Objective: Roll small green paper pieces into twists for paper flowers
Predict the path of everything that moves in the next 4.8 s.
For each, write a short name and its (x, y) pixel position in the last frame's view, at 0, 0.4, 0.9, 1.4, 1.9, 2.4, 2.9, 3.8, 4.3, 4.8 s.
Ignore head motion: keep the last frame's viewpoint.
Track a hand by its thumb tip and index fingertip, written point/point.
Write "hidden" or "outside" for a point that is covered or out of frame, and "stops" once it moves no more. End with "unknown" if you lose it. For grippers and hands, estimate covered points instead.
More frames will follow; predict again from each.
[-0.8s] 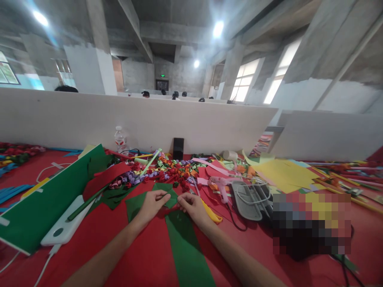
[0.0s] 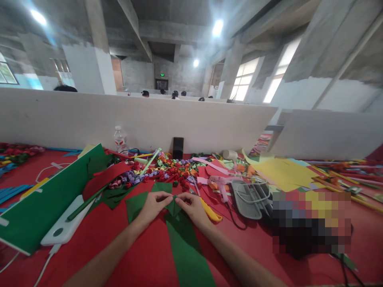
small green paper square: (174, 207) (174, 208) (175, 208) (174, 207) (174, 207) (176, 207) (177, 208) (174, 206) (175, 210) (174, 199)
left hand: (174, 197)/(174, 198) (175, 201)/(174, 201) (175, 200)/(173, 201) (176, 200)/(173, 204) (176, 201)/(173, 204) (176, 199)/(177, 205) (175, 199)/(175, 207) (174, 198)/(174, 203) (176, 201)/(174, 208) (173, 196)/(170, 195)
right hand: (176, 199)/(176, 201) (175, 202)/(176, 203) (175, 200)/(176, 201) (175, 200)/(177, 206) (175, 201)/(176, 205) (177, 197)/(176, 201) (178, 195)/(177, 199) (176, 198)/(176, 200) (175, 199)/(175, 202) (180, 194)/(178, 188)

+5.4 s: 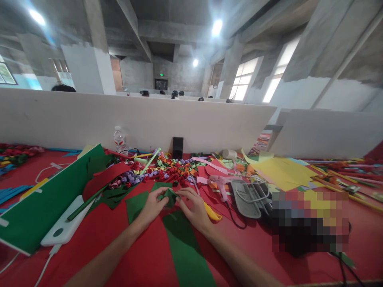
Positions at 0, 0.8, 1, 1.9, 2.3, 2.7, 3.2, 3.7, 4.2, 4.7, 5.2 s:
small green paper square: (171, 197) (176, 198) (176, 198) (175, 201) (176, 200) (177, 200) (175, 198) (174, 196) (169, 194) (173, 198) (172, 196)
left hand: (171, 197)/(172, 191) (174, 199)/(177, 191) (178, 204)/(178, 196) (170, 193)/(172, 192) (173, 197)/(171, 193) (173, 199)/(172, 193) (179, 211)/(177, 186) (172, 204)/(176, 186) (166, 187)/(167, 193) (169, 190)/(170, 190) (169, 191)/(168, 190)
right hand: (179, 199)/(175, 194) (184, 192)/(182, 191) (184, 193)/(182, 192) (185, 190)/(183, 190) (183, 191)/(182, 190) (184, 191)/(184, 190) (181, 193)/(183, 200) (182, 193)/(186, 202) (179, 196)/(182, 204) (180, 194)/(180, 199) (180, 196)/(178, 196)

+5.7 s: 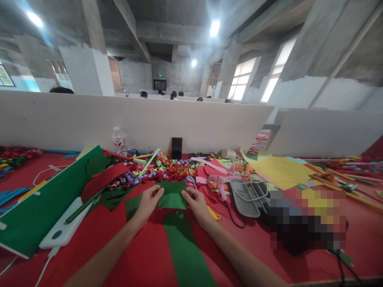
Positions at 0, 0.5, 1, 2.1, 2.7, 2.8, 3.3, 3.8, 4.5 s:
small green paper square: (172, 195) (174, 194) (172, 196) (177, 207) (174, 212) (174, 212) (174, 212) (177, 198) (174, 194)
left hand: (165, 189)/(164, 190) (168, 195)/(169, 187) (167, 195)/(167, 195) (171, 196)/(170, 199) (172, 197)/(170, 201) (172, 196)/(170, 200) (171, 196)/(170, 202) (174, 200)/(172, 205) (168, 191)/(166, 194)
right hand: (183, 192)/(181, 194) (182, 194)/(180, 189) (183, 193)/(179, 192) (176, 197)/(177, 201) (176, 197)/(177, 203) (176, 197)/(177, 203) (176, 198)/(179, 203) (183, 190)/(184, 193) (184, 192)/(185, 192)

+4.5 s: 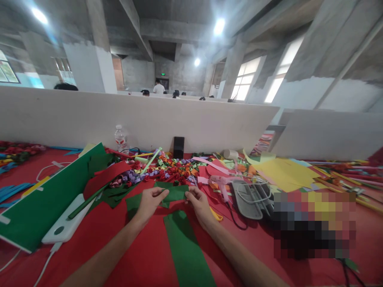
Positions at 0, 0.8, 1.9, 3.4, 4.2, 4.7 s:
small green paper square: (176, 194) (175, 195) (175, 214) (161, 196) (168, 196) (179, 202)
left hand: (169, 191)/(168, 194) (169, 191)/(168, 195) (173, 197)/(174, 199) (155, 179)/(154, 179) (160, 184)/(160, 185) (176, 198)/(178, 197)
right hand: (185, 192)/(187, 192) (184, 192)/(183, 194) (177, 200)/(174, 205) (181, 198)/(180, 203) (179, 201)/(175, 191) (183, 201)/(178, 194)

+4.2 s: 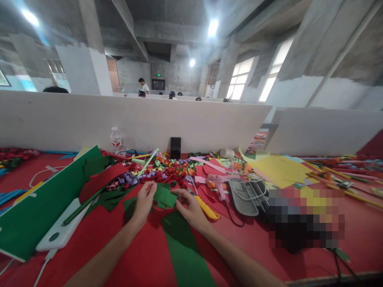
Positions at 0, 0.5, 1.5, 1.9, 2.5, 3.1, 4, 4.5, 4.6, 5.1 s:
small green paper square: (165, 197) (177, 202) (170, 200) (171, 202) (170, 198) (170, 196) (166, 200) (170, 199) (169, 201) (168, 202)
left hand: (157, 185)/(157, 186) (173, 198)/(175, 197) (168, 194)/(171, 191) (170, 196)/(174, 196) (168, 194)/(169, 194) (167, 193)/(168, 189) (167, 194)/(166, 191) (169, 195)/(167, 193) (170, 197)/(169, 194) (170, 196)/(170, 196)
right hand: (176, 201)/(173, 191) (181, 201)/(175, 194) (178, 204)/(171, 195) (175, 201)/(177, 200) (175, 200)/(175, 196) (179, 197)/(176, 194) (182, 196)/(173, 193) (175, 199)/(175, 196) (175, 198)/(176, 198) (175, 198)/(174, 198)

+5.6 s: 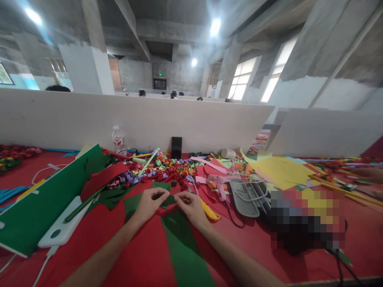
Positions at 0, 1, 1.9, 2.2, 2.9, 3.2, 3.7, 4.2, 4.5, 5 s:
small green paper square: (169, 201) (168, 204) (171, 201) (170, 197) (172, 195) (171, 195) (170, 192) (173, 196) (176, 200) (172, 196)
left hand: (170, 194)/(171, 196) (166, 196)/(166, 196) (167, 195)/(172, 188) (166, 194)/(167, 196) (168, 193)/(168, 197) (167, 192)/(168, 196) (166, 187)/(167, 192) (170, 194)/(174, 192) (171, 195)/(175, 195) (167, 191)/(170, 190)
right hand: (175, 197)/(173, 199) (176, 196)/(176, 201) (177, 195)/(177, 195) (178, 194)/(176, 195) (180, 194)/(178, 189) (179, 194)/(176, 190) (176, 190)/(175, 182) (180, 196)/(172, 188) (173, 199)/(172, 192) (180, 197)/(171, 192)

